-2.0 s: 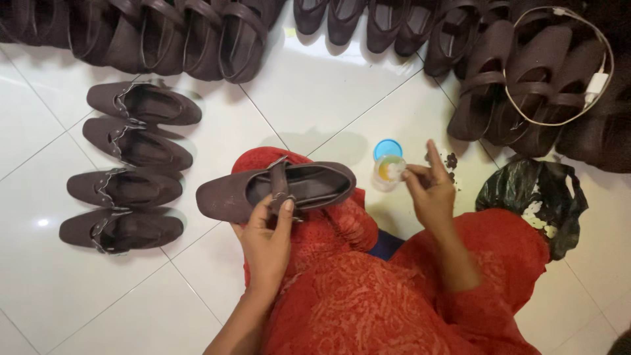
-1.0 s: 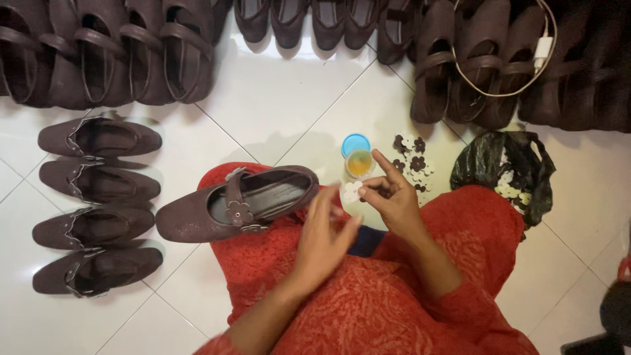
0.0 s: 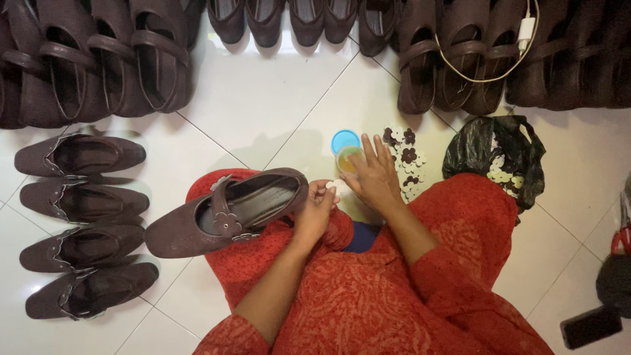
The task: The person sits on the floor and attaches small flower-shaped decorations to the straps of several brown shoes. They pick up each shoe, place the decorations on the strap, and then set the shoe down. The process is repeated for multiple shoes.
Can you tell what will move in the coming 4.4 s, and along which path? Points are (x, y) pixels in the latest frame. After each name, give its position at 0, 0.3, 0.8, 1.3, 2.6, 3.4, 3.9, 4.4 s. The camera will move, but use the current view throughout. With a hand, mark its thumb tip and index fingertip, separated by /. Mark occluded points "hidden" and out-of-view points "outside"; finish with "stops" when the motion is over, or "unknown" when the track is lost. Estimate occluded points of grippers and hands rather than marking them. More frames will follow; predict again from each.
brown flower decoration with white back: (337, 188) (336, 188) (334, 189) (355, 196) (348, 205) (348, 208) (348, 218) (351, 225)
left hand: (336, 185)/(334, 181) (335, 184)/(332, 180) (333, 186)/(331, 181) (351, 197)/(354, 185) (337, 213)/(336, 188) (336, 215)/(333, 188) (333, 220)/(336, 195) (338, 223)/(346, 202)
right hand: (337, 175)/(345, 152) (343, 184)/(353, 168) (344, 185)/(356, 174) (378, 203)/(365, 198) (374, 219)/(359, 212) (366, 217)/(351, 209) (369, 217)/(375, 180) (363, 229)/(388, 201)

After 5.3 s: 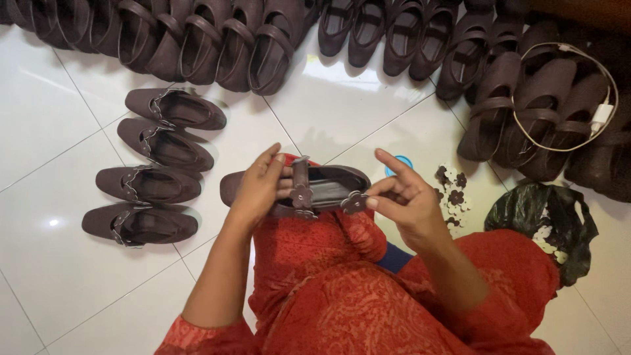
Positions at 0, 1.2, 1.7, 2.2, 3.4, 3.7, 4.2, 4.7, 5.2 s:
brown shoe with flower-decorated strap: (294, 191) (298, 205) (297, 206) (296, 206) (295, 207) (294, 207) (299, 210) (296, 209) (295, 207)
brown flower decoration with white back: (354, 203) (325, 217) (324, 217) (322, 215) (318, 217) (317, 218) (320, 227) stops
left hand: (283, 157)/(281, 145) (309, 200)/(310, 176) (310, 201)/(309, 176) (323, 222)/(309, 178) (317, 224)/(307, 180) (318, 227)/(310, 182) (322, 235)/(315, 189) (320, 235)/(314, 187) (318, 230)/(311, 184)
right hand: (371, 202)/(378, 155) (335, 211)/(336, 163) (336, 211)/(336, 164) (336, 215)/(339, 166) (329, 226)/(335, 181) (331, 228)/(337, 181) (332, 201)/(334, 160) (332, 207)/(341, 163) (328, 220)/(323, 203)

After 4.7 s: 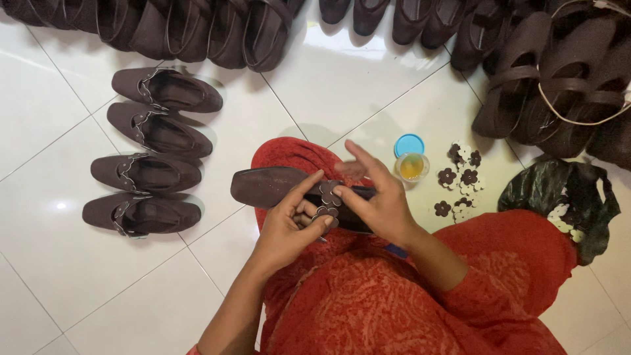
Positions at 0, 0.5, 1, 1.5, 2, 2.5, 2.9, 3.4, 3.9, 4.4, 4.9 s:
brown shoe with flower-decorated strap: (303, 196) (301, 194) (303, 192) (305, 190) (305, 189) (306, 188) (308, 183) (312, 182) (312, 182) (313, 183) (314, 177)
brown flower decoration with white back: (326, 216) (325, 214) (324, 210) (329, 206) (325, 205) (325, 203) (326, 184) (333, 183) (333, 187) (333, 189) (326, 196)
left hand: (329, 222)/(320, 172) (327, 218)/(318, 168) (324, 215)/(316, 166) (330, 210)/(325, 168) (328, 208)/(320, 163) (327, 206)/(313, 157) (322, 174)/(318, 147) (318, 179)/(314, 150) (332, 185)/(317, 150) (333, 186)/(318, 150) (311, 157)/(312, 139)
right hand: (340, 193)/(349, 145) (337, 207)/(333, 191) (333, 199)/(331, 188) (332, 196)/(365, 180) (333, 191)/(331, 174) (337, 187)/(329, 170) (355, 205)/(366, 178) (322, 209)/(370, 153) (323, 209)/(361, 157) (320, 210)/(359, 154) (315, 215)/(367, 158)

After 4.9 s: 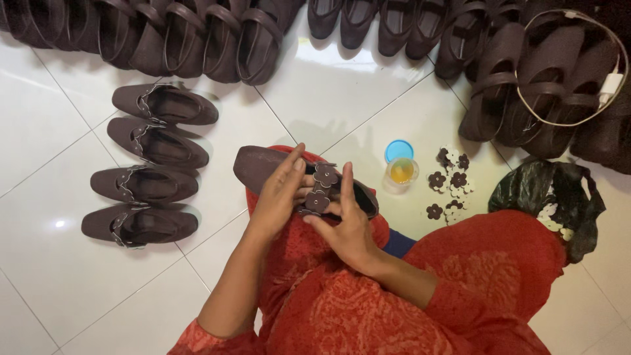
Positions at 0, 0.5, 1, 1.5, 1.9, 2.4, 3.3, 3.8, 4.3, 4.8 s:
brown shoe with flower-decorated strap: (306, 183) (307, 182) (307, 183) (322, 190) (321, 187) (341, 159) (396, 150) (388, 156) (366, 141) (146, 229)
brown flower decoration with white back: (317, 201) (318, 197) (313, 203) (348, 204) (352, 203) (362, 165) (388, 157) (377, 165) (350, 152) (113, 277)
left hand: (301, 164)/(303, 147) (297, 159)/(301, 145) (300, 159)/(302, 143) (348, 206)/(338, 152) (352, 204)/(338, 149) (366, 168)/(343, 114) (397, 200)/(382, 168) (391, 207)/(384, 172) (372, 193)/(359, 164) (141, 274)/(136, 271)
right hand: (307, 220)/(355, 163) (309, 218)/(351, 164) (328, 230)/(369, 186) (358, 206)/(398, 171) (362, 195)/(394, 180) (388, 184)/(427, 138) (426, 164)/(509, 148) (436, 170)/(497, 172) (416, 175)/(489, 178) (402, 161)/(447, 132)

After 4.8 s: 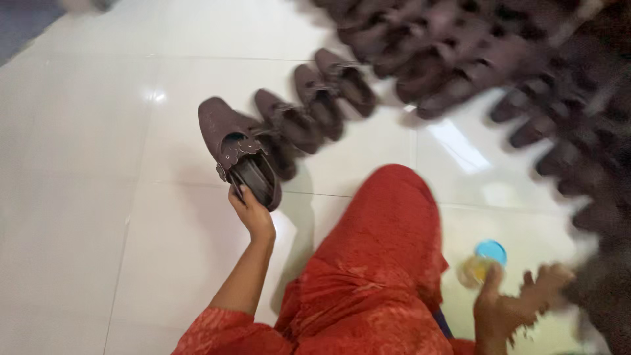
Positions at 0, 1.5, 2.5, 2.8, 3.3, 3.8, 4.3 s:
brown shoe with flower-decorated strap: (238, 153) (235, 186) stops
plain brown strap shoe: (465, 81) (465, 81) (486, 120) (493, 196) (489, 206) stops
left hand: (241, 184)/(233, 179) (285, 167)/(245, 159) (455, 161)/(453, 149) (443, 201)/(443, 198) (454, 217)/(453, 206) (454, 282)/(452, 276) (497, 319)/(501, 308)
right hand: (495, 266)/(564, 276) (506, 291)/(571, 291) (495, 303)/(543, 302) (521, 322)/(584, 332) (498, 306)/(550, 296) (492, 305)/(536, 290) (505, 332)/(541, 321)

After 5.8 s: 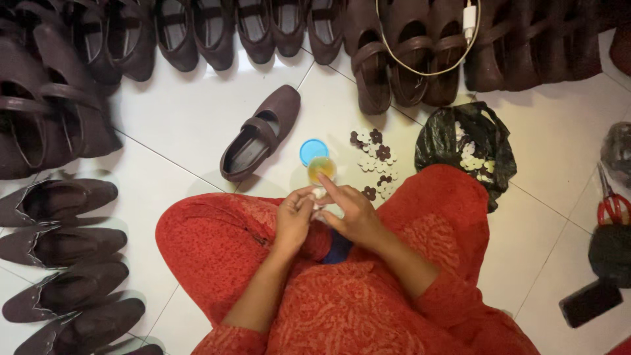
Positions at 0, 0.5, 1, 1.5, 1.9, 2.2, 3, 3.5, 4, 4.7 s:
brown flower decoration with white back: (319, 196) (296, 185) (298, 182) (296, 180) (297, 178) (296, 180) (322, 191) (321, 195) (318, 198) (324, 201)
left hand: (311, 197)/(313, 188) (294, 186)/(287, 175) (292, 181)/(292, 173) (289, 183)/(288, 170) (290, 181)/(289, 169) (290, 180)/(290, 169) (313, 193)/(311, 174) (309, 200)/(295, 171) (307, 200)/(293, 172) (308, 201)/(298, 176)
right hand: (322, 216)/(324, 177) (315, 192)/(319, 167) (313, 190)/(320, 167) (315, 195)/(329, 183) (336, 176)/(341, 185) (344, 192)/(330, 181) (341, 198)/(327, 187) (344, 206)/(324, 195) (342, 203)/(324, 192) (343, 204)/(342, 184)

